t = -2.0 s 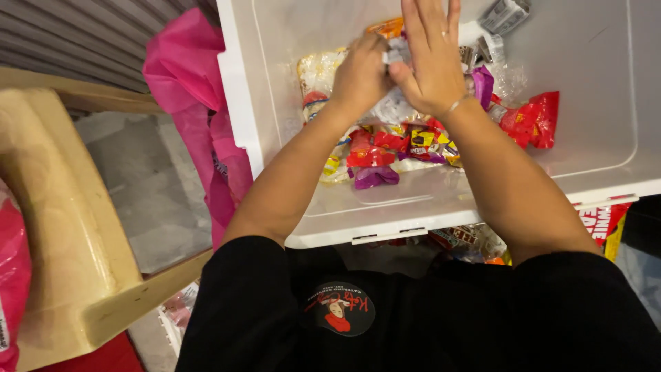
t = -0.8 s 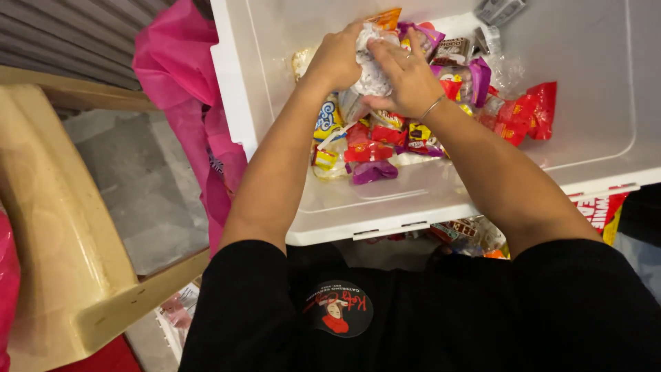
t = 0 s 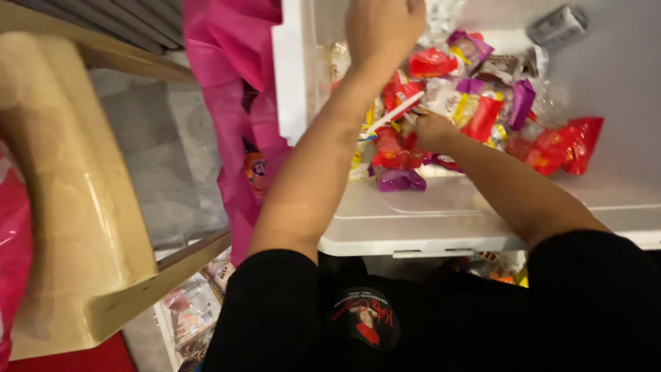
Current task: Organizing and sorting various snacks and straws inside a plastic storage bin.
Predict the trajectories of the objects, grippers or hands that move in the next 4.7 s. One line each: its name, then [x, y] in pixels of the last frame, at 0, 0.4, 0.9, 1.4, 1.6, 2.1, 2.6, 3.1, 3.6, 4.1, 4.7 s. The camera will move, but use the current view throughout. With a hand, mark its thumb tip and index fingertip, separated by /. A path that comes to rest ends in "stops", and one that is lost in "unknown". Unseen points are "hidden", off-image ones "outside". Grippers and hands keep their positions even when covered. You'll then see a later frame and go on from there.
clear bag of wrapped straws: [434, 23] [452, 33] [410, 87] [433, 70] [458, 61] [478, 65] [437, 79] [443, 85] [447, 81] [473, 61] [477, 73]
white paper-wrapped straw: hidden [538, 68] [591, 26] [541, 23] [525, 28] [541, 30] [557, 32] [505, 58] [511, 44] [509, 32] [500, 30]
left hand: outside/[401, 2] [433, 27]/outside [405, 54]/[417, 51] [419, 60]/[427, 34] [442, 45]/[456, 16] [458, 50]/[475, 21] [426, 50]/[446, 37] [425, 65]/[455, 41] [434, 65]/[458, 36] [459, 56]/[470, 16] [479, 65]/[487, 33]
right hand: [415, 142]/[411, 136] [570, 74]/[563, 62] outside outside outside/[582, 2] [568, 1]/[564, 4] [570, 34]/[567, 28] [521, 55]/[522, 56] [528, 47]/[527, 48] [510, 61]/[516, 31] [512, 47]/[505, 36]

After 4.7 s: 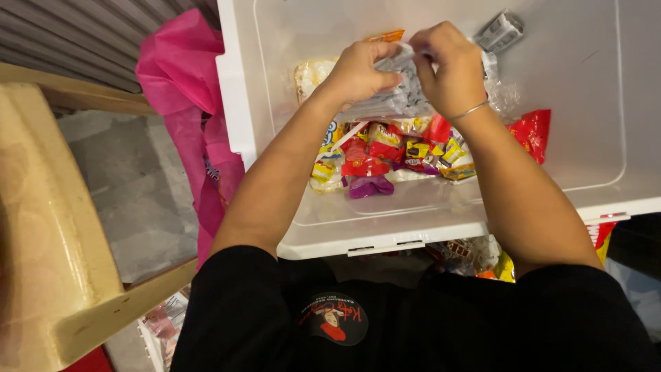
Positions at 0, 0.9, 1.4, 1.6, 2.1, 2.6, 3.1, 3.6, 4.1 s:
clear bag of wrapped straws: [399, 88] [401, 85] [377, 83] [365, 82] [384, 88] [386, 77] [376, 83] [376, 103] [380, 105]
white paper-wrapped straw: hidden hidden [452, 199] [469, 186] [479, 66] [452, 54] [439, 57] [420, 62] [409, 75]
left hand: [400, 80]/[403, 52] [380, 78]/[368, 76] unknown
right hand: [419, 62]/[410, 54] [463, 73]/[461, 78] [470, 198]/[460, 198] [454, 184]/[447, 187] [569, 44]/[570, 36] [509, 38]/[548, 21] [520, 24]/[511, 28] [459, 27]/[441, 38] [426, 44]/[420, 45]

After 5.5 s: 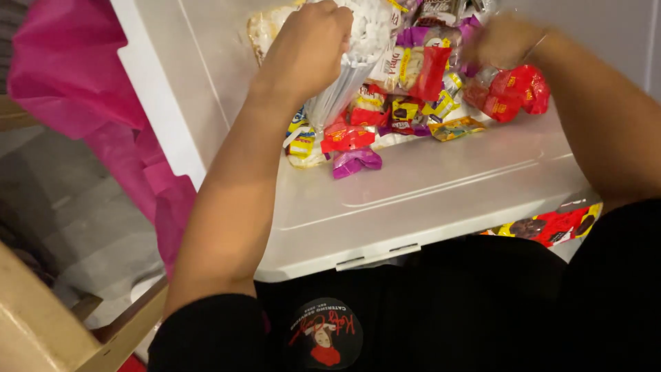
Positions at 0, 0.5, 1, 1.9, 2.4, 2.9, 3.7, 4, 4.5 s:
clear bag of wrapped straws: [351, 54] [345, 15] [349, 32] [359, 69] [371, 68] [373, 71] [357, 72] [355, 70] [353, 66]
white paper-wrapped straw: hidden hidden [477, 87] outside [464, 13] [426, 28] hidden hidden hidden
brown and white choco packet: [439, 12] [439, 12] [439, 12] [439, 12] [439, 12] [439, 12] [439, 12] [439, 12] [403, 3]
purple Piaya snack packet: [444, 39] [444, 39] [444, 39] [444, 39] [444, 39] [444, 39] [444, 39] [444, 39] [439, 20]
left hand: [337, 42]/[339, 42] [333, 21]/[332, 23] [337, 25]/[339, 24] [348, 50]/[355, 47] [374, 72]/[369, 66] [379, 69]/[374, 64] [363, 48]/[359, 42] [350, 68]/[336, 65] [361, 57]/[335, 57]
right hand: [465, 61]/[462, 63] [447, 105]/[450, 98] [497, 85]/[502, 70] outside outside outside/[438, 9] [381, 63]/[380, 47] outside [392, 15]/outside

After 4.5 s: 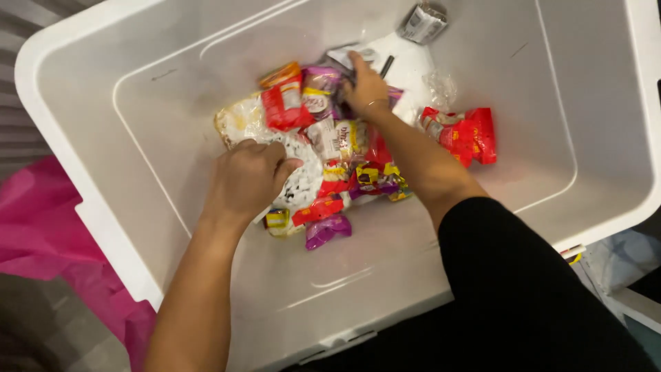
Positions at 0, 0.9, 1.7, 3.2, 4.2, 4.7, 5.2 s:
clear bag of wrapped straws: [294, 170] [299, 176] [311, 213] [280, 164] [298, 199] [302, 195] [300, 191]
black wrapped straw: [385, 68] [408, 69] [386, 231] hidden hidden hidden hidden
bent white wrapped straw: hidden hidden hidden hidden [328, 186] [330, 218] [308, 229]
brown and white choco packet: [346, 83] [344, 107] stops
purple Piaya snack packet: [380, 99] [388, 105] [368, 139] stops
left hand: [300, 162]/[275, 165] [274, 159]/[285, 145] [303, 181]/[310, 166] [238, 147]/[240, 144] [276, 167]/[284, 154] [277, 168]/[280, 151] [271, 163]/[277, 151]
right hand: [345, 82]/[355, 52] [391, 80]/[404, 84] [376, 178]/[519, 202] [405, 151]/[406, 142] [393, 175]/[394, 182] [367, 231]/[372, 242] [353, 243]/[337, 244]

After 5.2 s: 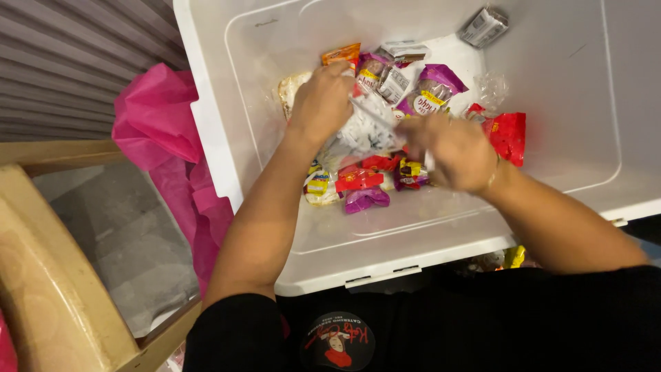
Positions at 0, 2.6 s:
small purple snack packet: [367, 200] [384, 189]
left hand: [342, 98]/[349, 89] [282, 71]/[279, 80]
right hand: [422, 144]/[413, 136] [372, 200]/[371, 192]

